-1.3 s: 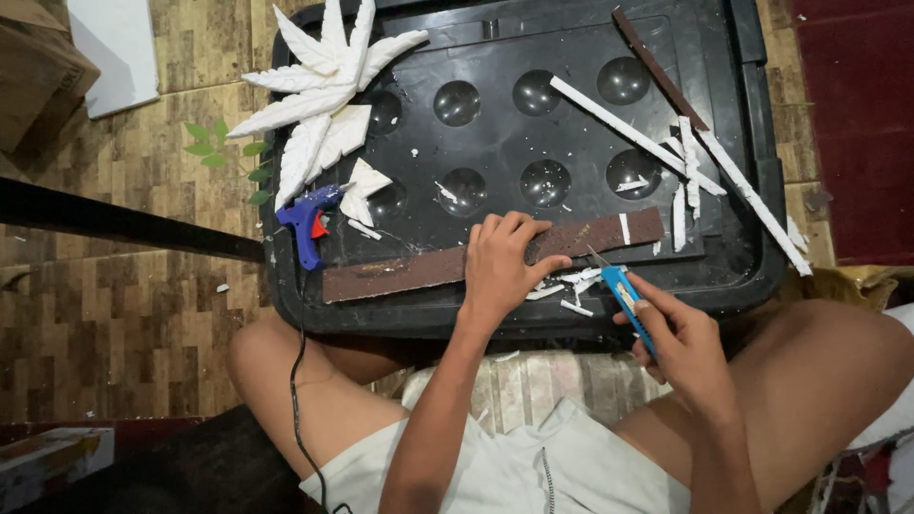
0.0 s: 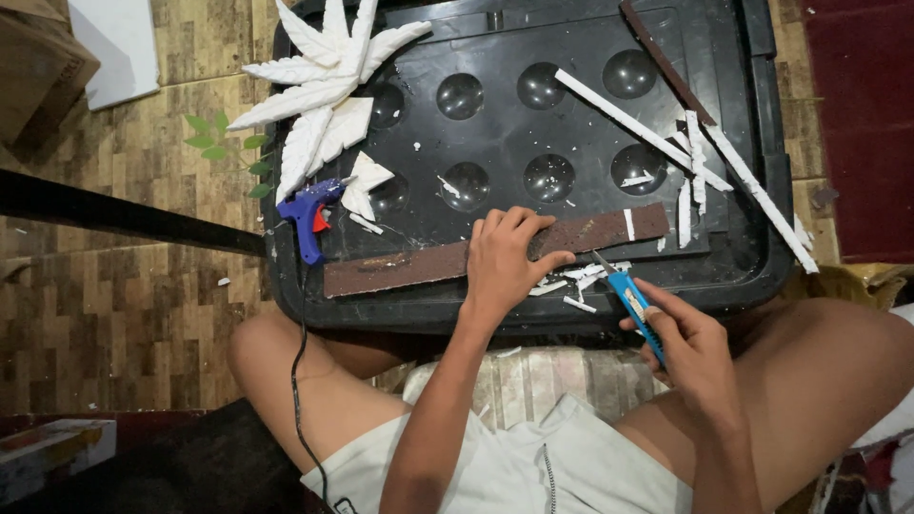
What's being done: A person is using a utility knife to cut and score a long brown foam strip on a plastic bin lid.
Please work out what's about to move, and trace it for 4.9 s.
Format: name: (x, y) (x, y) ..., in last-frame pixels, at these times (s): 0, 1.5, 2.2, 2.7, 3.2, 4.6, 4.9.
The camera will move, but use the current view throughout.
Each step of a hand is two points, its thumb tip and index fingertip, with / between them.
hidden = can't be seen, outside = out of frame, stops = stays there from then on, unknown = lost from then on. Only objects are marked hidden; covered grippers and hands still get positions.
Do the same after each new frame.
blue utility knife: (631, 303) (620, 273) (615, 262) (624, 268) (625, 280) (621, 294) (618, 277)
right hand: (651, 316)/(635, 281) (635, 282)/(624, 257) (634, 274)/(621, 249) (641, 280)/(628, 255) (641, 294)/(627, 268) (638, 301)/(628, 281) (635, 285)/(628, 266)

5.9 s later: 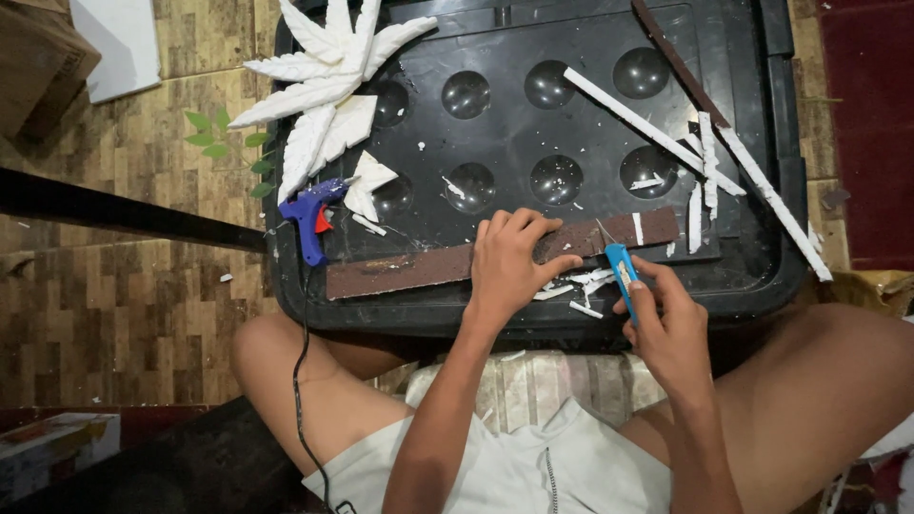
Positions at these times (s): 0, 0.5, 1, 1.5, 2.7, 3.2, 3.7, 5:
right hand: (642, 284)/(632, 263) (636, 290)/(627, 268) (634, 292)/(622, 271) (625, 295)/(618, 272) (629, 293)/(625, 266) (628, 290)/(621, 267) (627, 289)/(620, 267) (609, 300)/(615, 264)

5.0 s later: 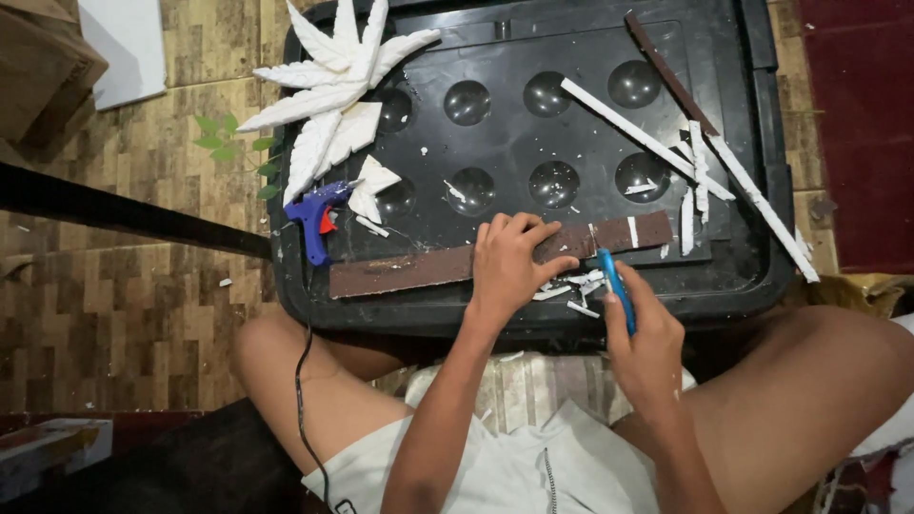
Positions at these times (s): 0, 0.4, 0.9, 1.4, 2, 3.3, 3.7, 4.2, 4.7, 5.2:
blue utility knife: (614, 281) (600, 283) (596, 275) (592, 271) (595, 279) (594, 277) (593, 273) (591, 271) (593, 272) (618, 279)
right hand: (607, 300)/(613, 265) (597, 310)/(599, 274) (596, 308)/(595, 269) (591, 306)/(594, 267) (598, 321)/(602, 278) (596, 313)/(602, 272) (597, 307)/(601, 267) (590, 304)/(595, 266) (585, 311)/(593, 266) (624, 305)/(631, 267)

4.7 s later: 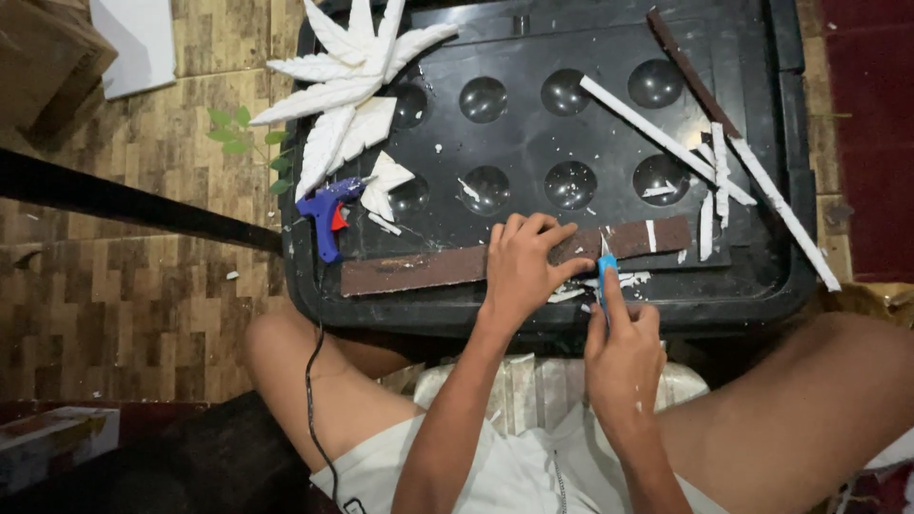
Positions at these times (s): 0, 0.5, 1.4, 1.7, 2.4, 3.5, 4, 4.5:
blue utility knife: (607, 274) (634, 282) (626, 283) (623, 283) (619, 284) (618, 280) (616, 294) (632, 300)
right hand: (598, 313)/(608, 268) (639, 308)/(647, 270) (637, 311)/(635, 275) (633, 310)/(635, 271) (629, 315)/(630, 274) (628, 312)/(629, 272) (628, 330)/(629, 288) (640, 335)/(640, 292)

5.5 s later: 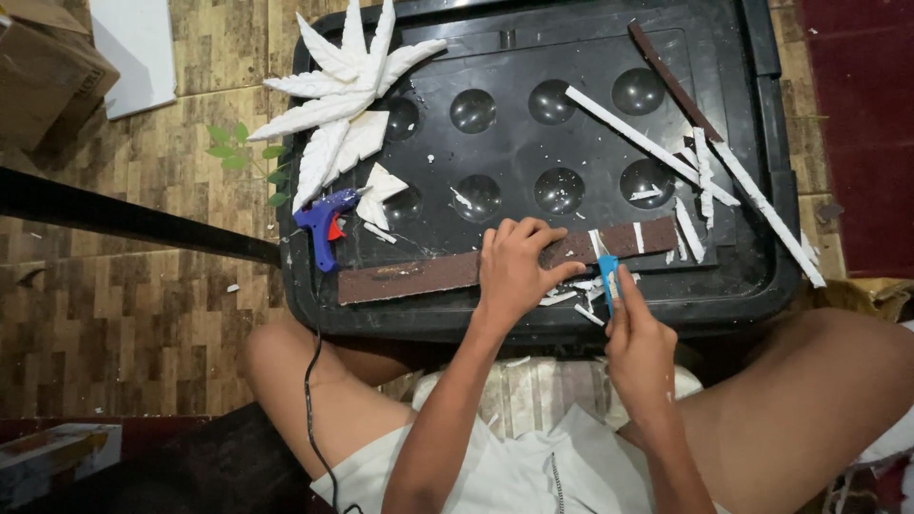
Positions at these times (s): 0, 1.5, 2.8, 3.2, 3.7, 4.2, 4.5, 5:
blue utility knife: (610, 280) (688, 304) (588, 270) (582, 269) (583, 270) (584, 269) (583, 267) (584, 257)
long wide brown foam strip: (506, 261) (644, 271) (518, 244) stops
left hand: (582, 268)/(563, 236) (678, 293)/(633, 228) (557, 256)/(542, 228) stops
right hand: (620, 305)/(620, 272) (711, 300)/(709, 281) (593, 287)/(594, 263) (588, 285)/(591, 260) (588, 286)/(591, 258) (587, 286)/(591, 257) (588, 285)/(590, 257) (590, 273)/(590, 245)

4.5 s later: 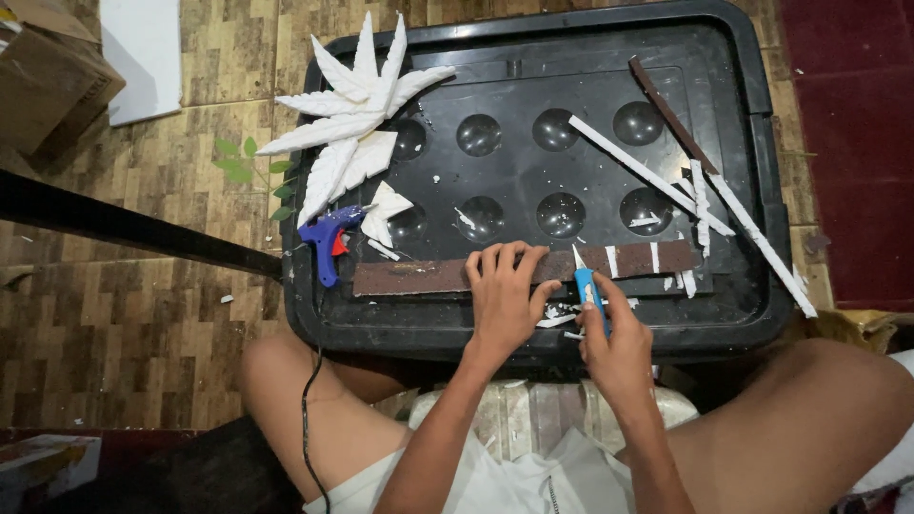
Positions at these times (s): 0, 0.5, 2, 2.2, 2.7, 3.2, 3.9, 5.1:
blue utility knife: (587, 290) (588, 280) (593, 310) (593, 315) (596, 325) (600, 327) (598, 292) (598, 298)
right hand: (592, 308)/(594, 280) (594, 297)/(594, 269) (601, 332)/(598, 300) (599, 340)/(596, 305) (601, 350)/(601, 314) (606, 352)/(604, 316) (601, 313)/(600, 279) (600, 319)/(598, 285)

